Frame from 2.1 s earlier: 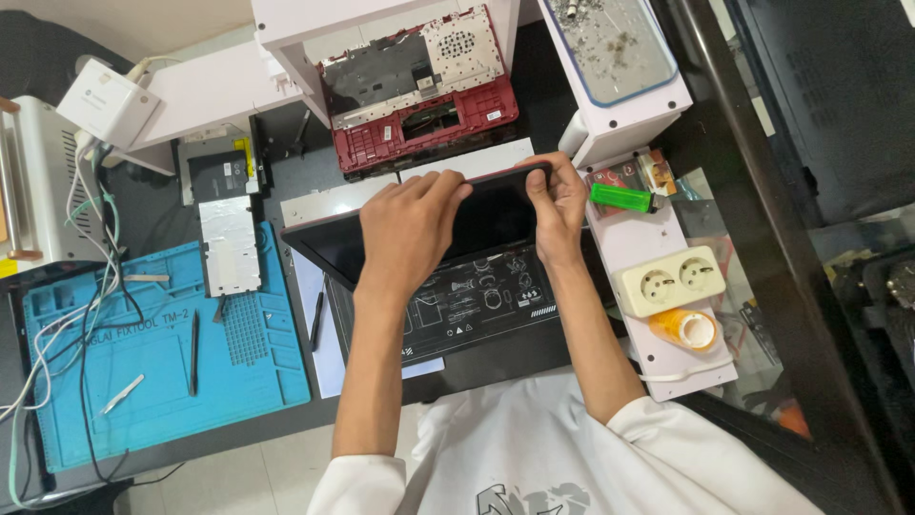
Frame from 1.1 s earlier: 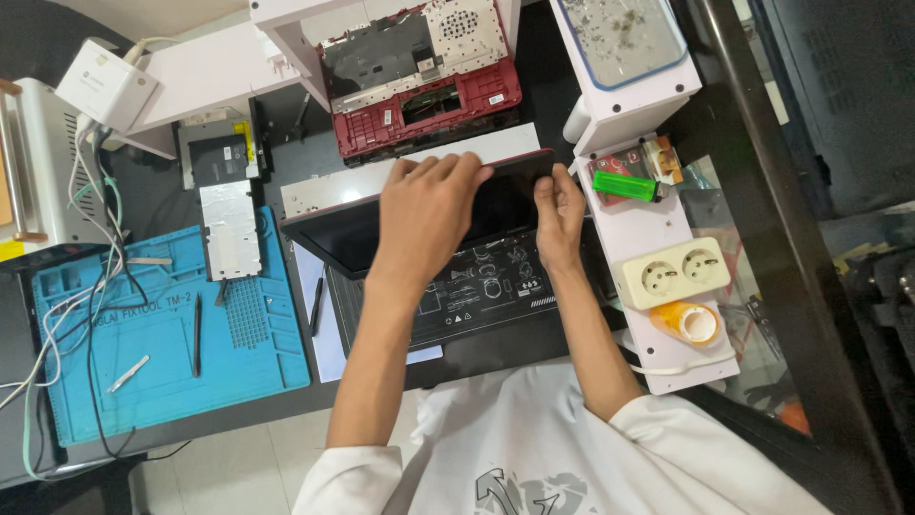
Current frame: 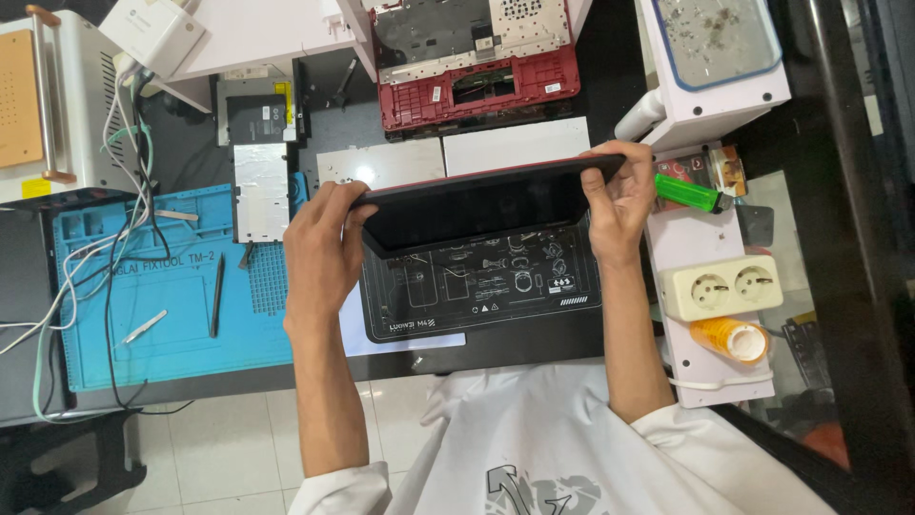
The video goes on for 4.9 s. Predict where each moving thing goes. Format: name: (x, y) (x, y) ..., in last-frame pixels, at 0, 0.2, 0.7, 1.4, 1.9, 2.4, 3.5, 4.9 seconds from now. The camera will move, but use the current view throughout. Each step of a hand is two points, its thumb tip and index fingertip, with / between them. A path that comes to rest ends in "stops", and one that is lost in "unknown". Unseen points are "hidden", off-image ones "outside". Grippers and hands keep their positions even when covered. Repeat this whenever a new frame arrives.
red Acer laptop lid with screen: (479, 205) (477, 210) (480, 206) (483, 209) (426, 198) (493, 243) (525, 268) (509, 272)
left hand: (368, 204)/(361, 194) (344, 198)/(354, 194) (358, 222)/(370, 230) (389, 257)/(382, 243) (283, 216)/(283, 213) (348, 196)/(342, 186) (507, 248)/(505, 216) (472, 257)/(464, 240)
right hand: (582, 171)/(603, 152) (584, 171)/(604, 155) (585, 169)/(606, 152) (589, 169)/(610, 153) (551, 210)/(555, 197) (577, 231)/(574, 208) (555, 237)/(564, 218) (545, 255)/(577, 234)

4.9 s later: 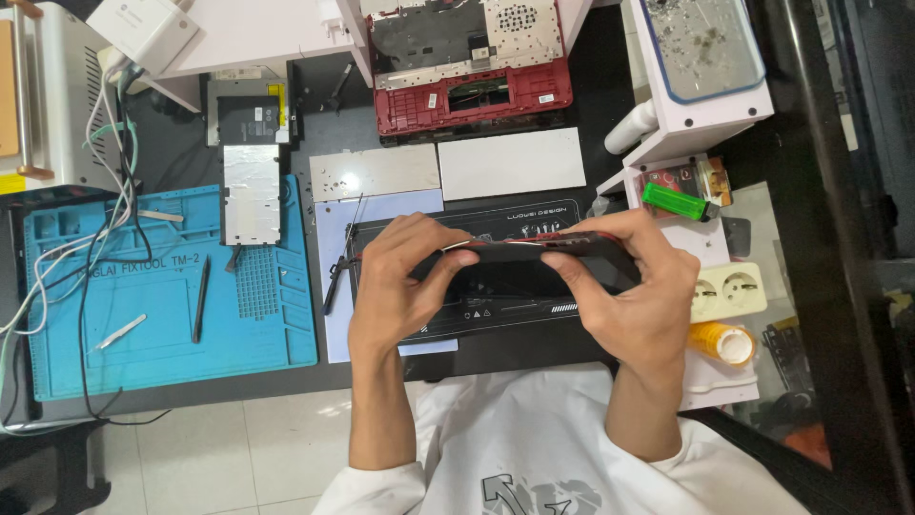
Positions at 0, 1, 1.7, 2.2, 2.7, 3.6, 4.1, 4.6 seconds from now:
red Acer laptop lid with screen: (512, 269) (515, 270) (547, 278) (501, 265) (495, 249) (333, 234) (345, 204) (436, 268)
left hand: (475, 255)/(468, 238) (443, 262)/(433, 246) (376, 319)/(267, 230) (327, 268)/(340, 267) (366, 258)/(346, 240) (226, 344)/(239, 314) (269, 326)/(278, 291) (333, 297)/(334, 292)
right hand: (548, 253)/(580, 232) (572, 258)/(603, 236) (637, 263)/(676, 248) (618, 231)/(649, 219) (593, 252)/(614, 234) (545, 237)/(539, 239) (586, 220)/(580, 194) (544, 248)/(542, 233)

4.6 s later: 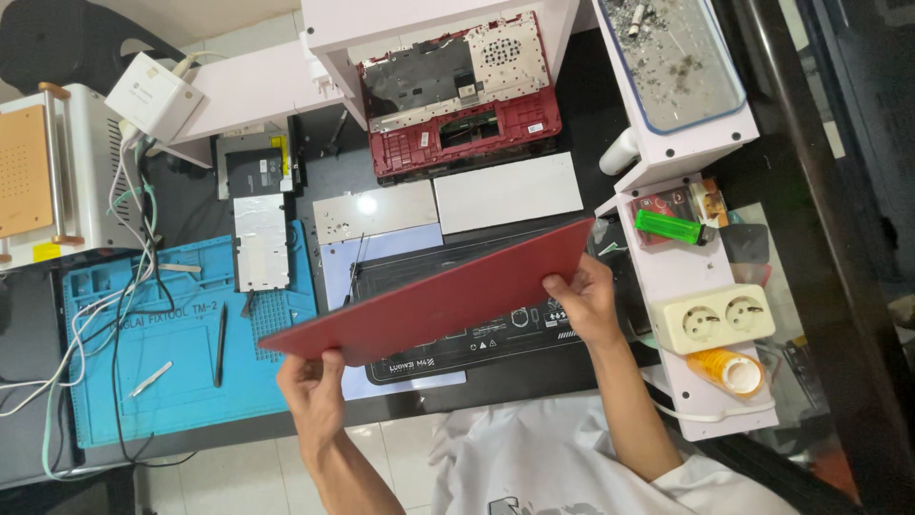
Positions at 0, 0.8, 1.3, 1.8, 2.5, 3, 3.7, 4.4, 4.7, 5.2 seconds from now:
red Acer laptop lid with screen: (436, 298) (479, 291) (484, 288) (478, 298) stops
red laptop palmrest with metal keyboard plate: (457, 97) (457, 97) (457, 97) (457, 97) (454, 112) (457, 106) (459, 190) (476, 298) (472, 288) (480, 275)
left hand: (333, 339)/(336, 332) (381, 357)/(397, 296) (377, 345)/(390, 293) (387, 209)/(372, 179) (383, 179)/(371, 165) (368, 181)/(371, 167) (362, 276)/(362, 258) (385, 382)/(383, 361) (387, 372)/(381, 352) (371, 365)/(368, 349)
right hand: (540, 273)/(539, 256) (585, 320)/(577, 299) (570, 301)/(565, 292) (537, 185)/(555, 162) (544, 142)/(553, 137) (541, 130)/(552, 120) (576, 257)/(585, 240) (581, 322)/(584, 313) (578, 308)/(581, 300) (586, 305)/(590, 285)

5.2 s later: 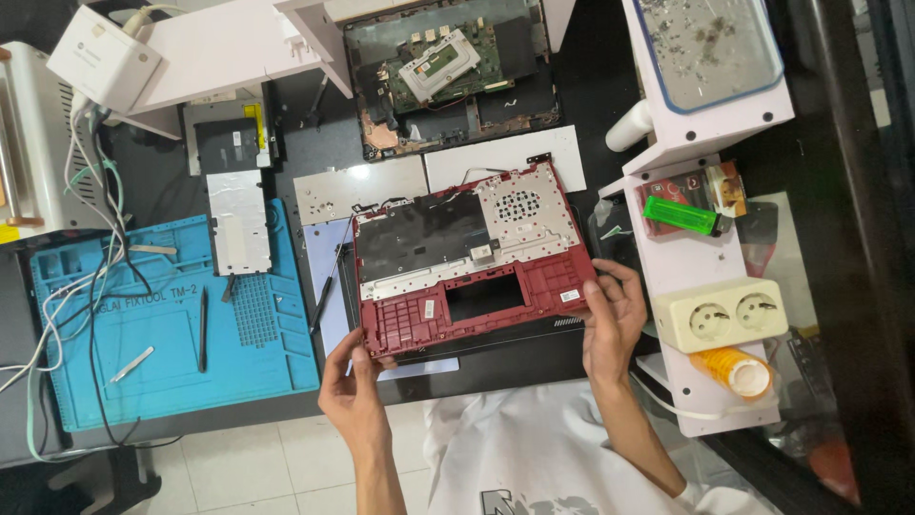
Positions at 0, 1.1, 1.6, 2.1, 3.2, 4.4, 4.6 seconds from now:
red laptop palmrest with metal keyboard plate: (472, 260) (473, 267) (474, 265) (474, 263) (472, 255) (474, 234) (471, 234)
left hand: (360, 348)/(359, 330) (391, 365)/(368, 336) (400, 363)/(380, 331) (387, 356)/(367, 320) (408, 350)/(375, 307) (389, 303)/(367, 282) (388, 300)/(369, 281)
right hand: (591, 285)/(597, 263) (589, 299)/(599, 275) (577, 297)/(590, 276) (570, 306)/(599, 268) (552, 307)/(587, 275) (542, 304)/(578, 257) (544, 299)/(573, 252)

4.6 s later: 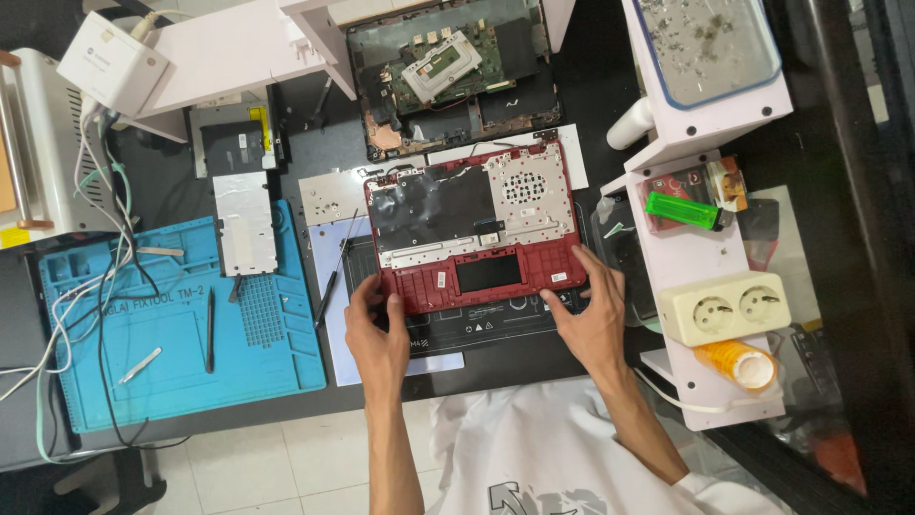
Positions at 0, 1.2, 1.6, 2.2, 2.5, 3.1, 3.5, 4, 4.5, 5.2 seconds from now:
left hand: (394, 295)/(375, 276) (395, 210)/(372, 185) (394, 213)/(377, 189) (391, 211)/(373, 186) (391, 211)/(373, 187) (394, 219)/(374, 192) (395, 218)/(376, 193) (385, 214)/(368, 188) (399, 237)/(376, 205) (411, 271)/(385, 243)
right hand: (547, 293)/(576, 247) (531, 155)/(542, 127) (530, 147)/(548, 134) (528, 171)/(543, 152) (534, 182)/(544, 152) (532, 194)/(543, 150) (531, 194)/(545, 150) (517, 198)/(542, 151) (515, 214)/(541, 158) (544, 255)/(557, 215)

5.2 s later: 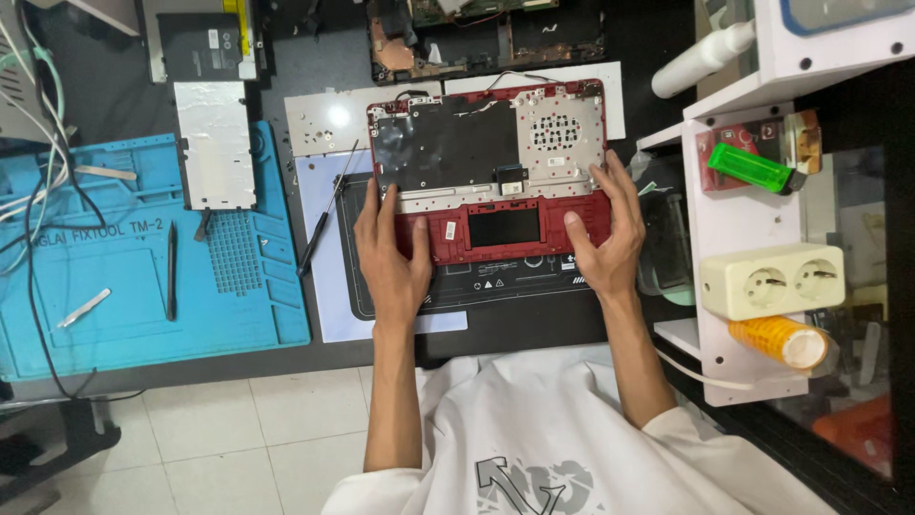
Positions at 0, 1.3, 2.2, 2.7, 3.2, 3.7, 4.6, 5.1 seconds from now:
black-handled screwdriver: (317, 233) (317, 233) (317, 233) (317, 233) (317, 233) (317, 233) (470, 88) (469, 61)
left hand: (419, 221)/(391, 185) (425, 221)/(401, 186) (408, 213)/(394, 188) (408, 215)/(397, 192) (399, 206)/(394, 190) (366, 208)/(363, 191) (453, 95)/(459, 78) (454, 73)/(454, 45)
right hand: (572, 214)/(594, 169) (589, 192)/(591, 171) (598, 195)/(585, 178) (605, 193)/(595, 177) (605, 190)/(592, 174) (601, 191)/(591, 175) (545, 133)/(567, 68) (546, 70)/(551, 41)

